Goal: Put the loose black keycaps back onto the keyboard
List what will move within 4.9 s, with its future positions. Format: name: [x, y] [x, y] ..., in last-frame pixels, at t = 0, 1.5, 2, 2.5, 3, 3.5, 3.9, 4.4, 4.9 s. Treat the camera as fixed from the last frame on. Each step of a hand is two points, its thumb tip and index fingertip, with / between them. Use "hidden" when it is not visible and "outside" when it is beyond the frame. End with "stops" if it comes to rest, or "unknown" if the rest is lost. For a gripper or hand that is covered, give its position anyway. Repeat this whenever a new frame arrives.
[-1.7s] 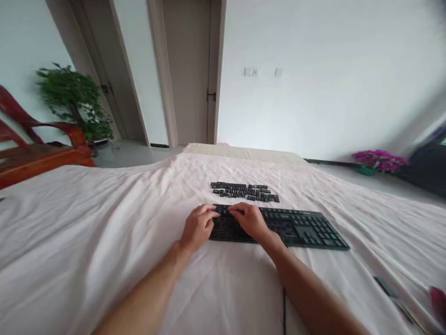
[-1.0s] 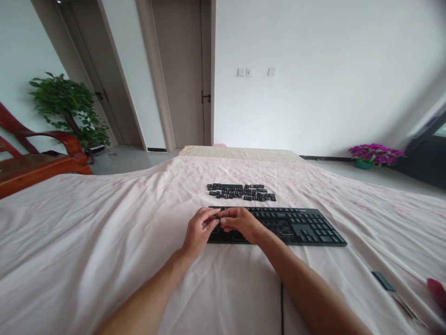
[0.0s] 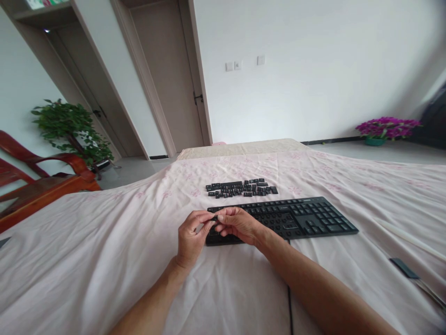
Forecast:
left hand: [211, 222]/[212, 217] [201, 217]/[205, 215] [203, 221]/[206, 216] [205, 221]/[208, 218] [203, 218]/[206, 217] [199, 217]/[203, 215] stops
right hand: [219, 217]/[215, 217] [212, 220]/[209, 220] [212, 220]/[208, 221] [212, 220]/[208, 223] [214, 220]/[208, 225] [223, 211]/[213, 210] [222, 195]/[219, 194] [217, 193]/[216, 196] [215, 195]/[214, 198]

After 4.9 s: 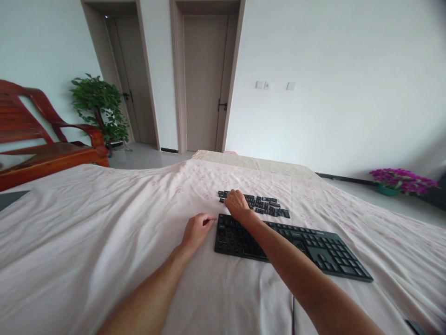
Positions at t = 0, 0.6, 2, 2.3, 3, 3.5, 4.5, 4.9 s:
black keycap: [226, 201] [224, 205] [227, 224] stops
right hand: [229, 203]/[227, 205] [225, 209]/[223, 205] [232, 229]/[230, 229] [230, 230]/[228, 229] [233, 227]/[231, 224] [233, 229]/[230, 227] [235, 234]/[230, 234] [239, 231]/[231, 232]

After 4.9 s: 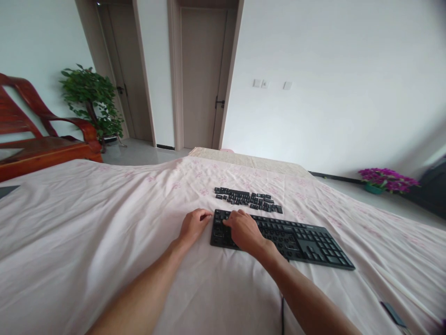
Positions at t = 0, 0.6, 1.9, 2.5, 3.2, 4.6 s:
black keycap: hidden hidden [211, 209] [216, 215] [230, 221] [229, 219]
left hand: [209, 217]/[214, 216] [209, 215]/[214, 216] [210, 207]/[210, 209] [215, 213]/[212, 208] [214, 215]/[214, 213] [213, 217]/[215, 216]
right hand: [234, 225]/[227, 227] [230, 198]/[232, 200] [214, 208]/[213, 208] [220, 216]/[214, 212] [233, 223]/[231, 221] [235, 233]/[231, 232]

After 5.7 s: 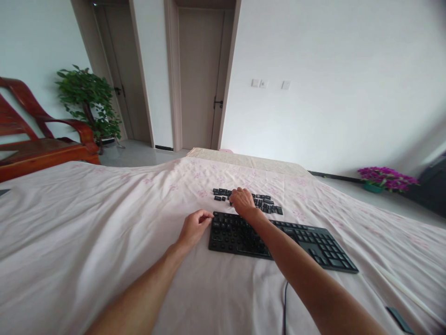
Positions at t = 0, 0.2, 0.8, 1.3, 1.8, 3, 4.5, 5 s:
black keycap: [231, 201] [230, 201] [227, 207] [226, 208] [237, 213] [233, 224] stops
right hand: [234, 201]/[233, 204] [233, 202]/[232, 204] [230, 209]/[228, 207] [229, 209]/[226, 208] [240, 216]/[236, 213] [237, 228]/[234, 227] [238, 203]/[238, 205] [239, 201]/[237, 204]

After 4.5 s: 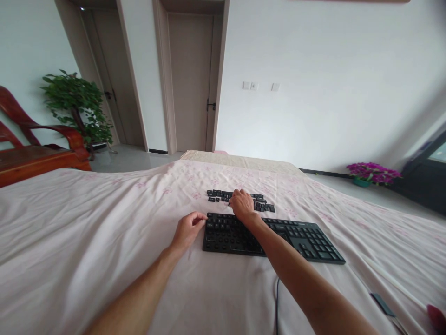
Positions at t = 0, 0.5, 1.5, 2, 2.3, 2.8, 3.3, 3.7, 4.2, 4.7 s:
black keycap: hidden [230, 202] [234, 224] stops
right hand: [231, 203]/[232, 205] [232, 201]/[230, 204] [237, 226]/[234, 224] [235, 228]/[234, 228] [235, 229]/[233, 228] [234, 227]/[234, 231] [238, 228]/[235, 228] [235, 229]/[233, 230] [238, 231]/[235, 234] [243, 229]/[234, 230]

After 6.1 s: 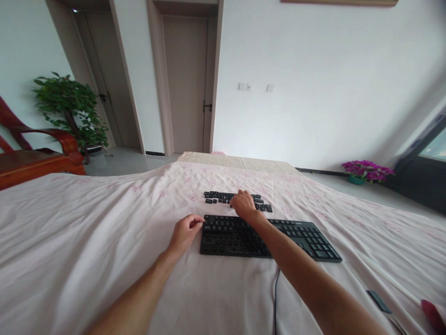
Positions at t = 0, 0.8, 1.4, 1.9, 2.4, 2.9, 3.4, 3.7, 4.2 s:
black keycap: [232, 205] [229, 208] [230, 208] [238, 215] [236, 226] stops
right hand: [234, 204]/[233, 207] [230, 207]/[231, 208] [233, 209]/[231, 208] [241, 216]/[237, 216] [239, 230]/[239, 232] [240, 231]/[239, 233] [240, 231]/[240, 236] [241, 233]/[240, 236] [245, 238]/[240, 239]

